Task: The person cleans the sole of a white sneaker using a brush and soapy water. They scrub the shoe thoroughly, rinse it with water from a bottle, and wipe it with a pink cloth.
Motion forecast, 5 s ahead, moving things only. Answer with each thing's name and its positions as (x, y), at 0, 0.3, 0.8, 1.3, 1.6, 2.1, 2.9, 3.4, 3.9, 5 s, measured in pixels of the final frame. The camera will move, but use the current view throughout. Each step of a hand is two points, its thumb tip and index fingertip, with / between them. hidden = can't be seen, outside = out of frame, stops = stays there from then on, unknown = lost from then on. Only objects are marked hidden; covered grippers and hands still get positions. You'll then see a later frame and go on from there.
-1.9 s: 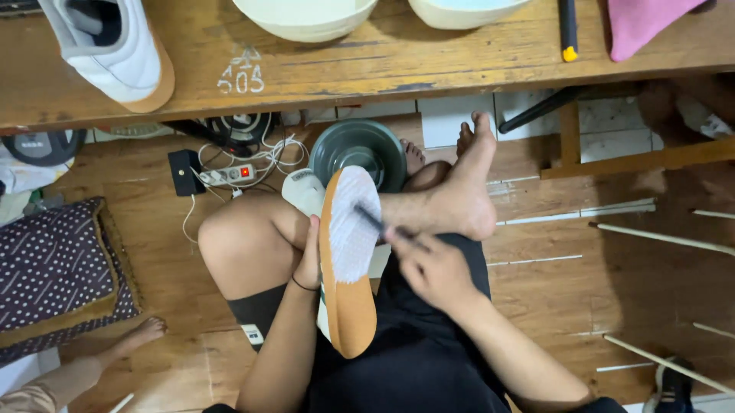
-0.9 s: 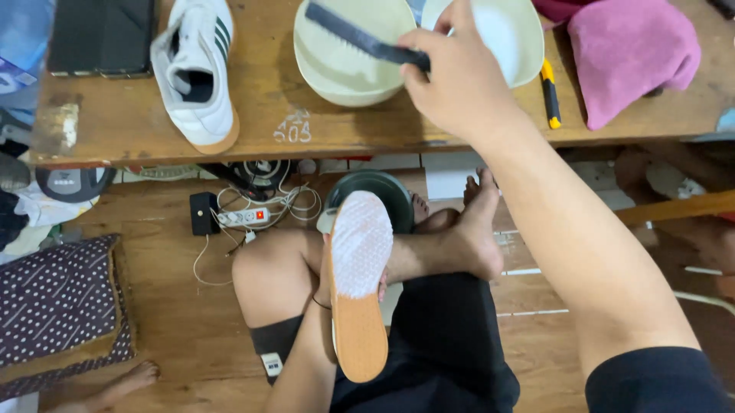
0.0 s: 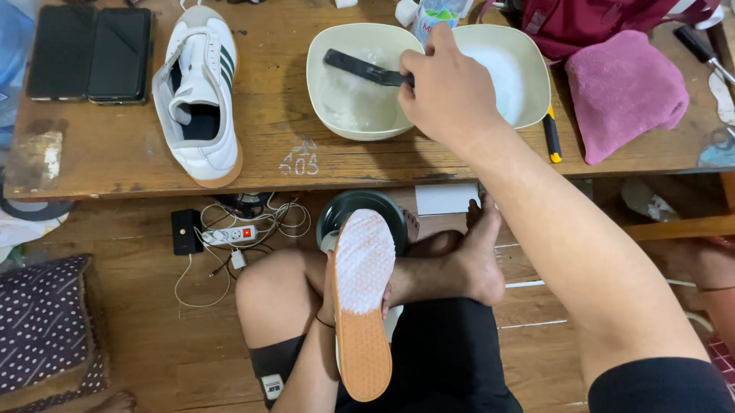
white sneaker with gum sole: (363, 305) (363, 303) (374, 306) (376, 301) (372, 289) (375, 292) (371, 275) (377, 268) (374, 258) (367, 335)
black scrubbing brush: (385, 76) (391, 79) (433, 89) (433, 93) (449, 72) (481, 182) (447, 161) stops
clear plastic water bottle with blue cap: (439, 14) (439, 14) (439, 14) (439, 14) (439, 14) (439, 14) (439, 14) outside outside (562, 342)
left hand: (324, 255)/(381, 249) (324, 252)/(385, 247) (331, 282)/(364, 273) (346, 307)/(374, 274) (338, 289)/(370, 274) (338, 280)/(385, 274) (343, 269)/(385, 262) (351, 263)/(386, 253) (347, 252)/(384, 245) (332, 345)/(379, 314)
right hand: (413, 85)/(410, 76) (419, 86)/(419, 83) (481, 110)/(462, 94) (476, 119)/(461, 102) (497, 106)/(489, 82) (518, 209)/(519, 193) outside (433, 12)/outside outside (575, 336)/(539, 286)

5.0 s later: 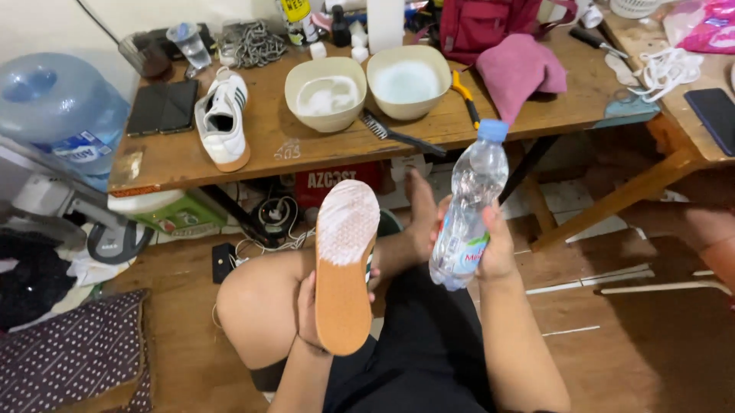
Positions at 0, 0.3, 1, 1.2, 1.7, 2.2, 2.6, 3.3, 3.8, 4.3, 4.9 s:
white sneaker with gum sole: (345, 267) (336, 277) (329, 256) (334, 245) (347, 255) (363, 250) (352, 249) stops
clear plastic water bottle with blue cap: (469, 206) (498, 238) (414, 237) (402, 235) (409, 234) (424, 226) (410, 223) (409, 225) (412, 226) (414, 228) (417, 230)
left hand: (314, 273)/(354, 251) (297, 278)/(352, 268) (306, 251)/(333, 248) (315, 235)/(336, 237) (337, 239)/(348, 251) (359, 234)/(369, 246) (348, 234)/(358, 244) stops
right hand: (488, 211)/(461, 187) (493, 279)/(469, 224) (416, 272)/(407, 230) (402, 264)/(392, 223) (422, 252)/(408, 231) (433, 236)/(420, 225) (420, 231)/(408, 221) (417, 234)/(405, 225) (421, 236)/(408, 227) (422, 239)/(408, 229) (422, 240)/(413, 231)

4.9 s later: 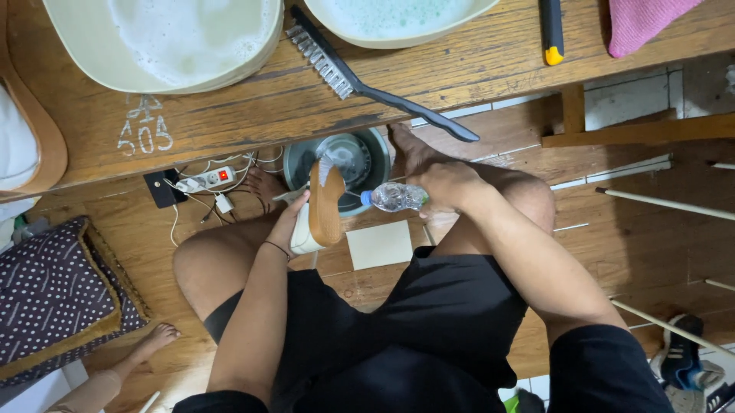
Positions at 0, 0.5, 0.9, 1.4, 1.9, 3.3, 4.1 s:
clear plastic water bottle with blue cap: (417, 197) (413, 195) (401, 197) (402, 197) (402, 195) (412, 188) (407, 197)
right hand: (423, 215)/(411, 190) (413, 215)/(405, 189) (400, 217)/(394, 188) (400, 217)/(394, 189) (399, 214)/(395, 184) (405, 203)/(409, 179) (403, 214)/(400, 189)

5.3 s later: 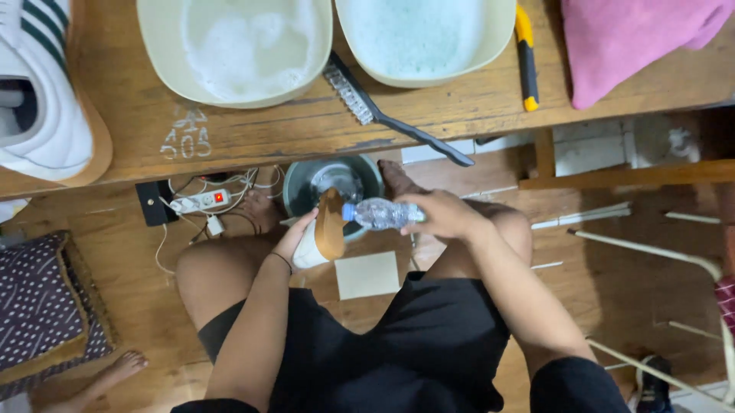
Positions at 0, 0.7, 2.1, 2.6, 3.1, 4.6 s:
white sneaker with gum sole: (322, 231) (337, 210) (338, 197) (333, 202) (327, 228) (336, 263)
clear plastic water bottle with blue cap: (401, 215) (566, 296) outside stops
pink cloth: (635, 38) (635, 38) outside outside (522, 303) (344, 193)
left hand: (316, 207)/(331, 217) (328, 191)/(347, 201) (322, 179)/(343, 183) (316, 183)/(341, 185) (305, 209)/(330, 213) (335, 231)/(345, 238)
right hand: (399, 232)/(393, 204) (530, 334)/(539, 260) outside/(711, 10) outside (588, 255)/(572, 209) (337, 229)/(323, 200)

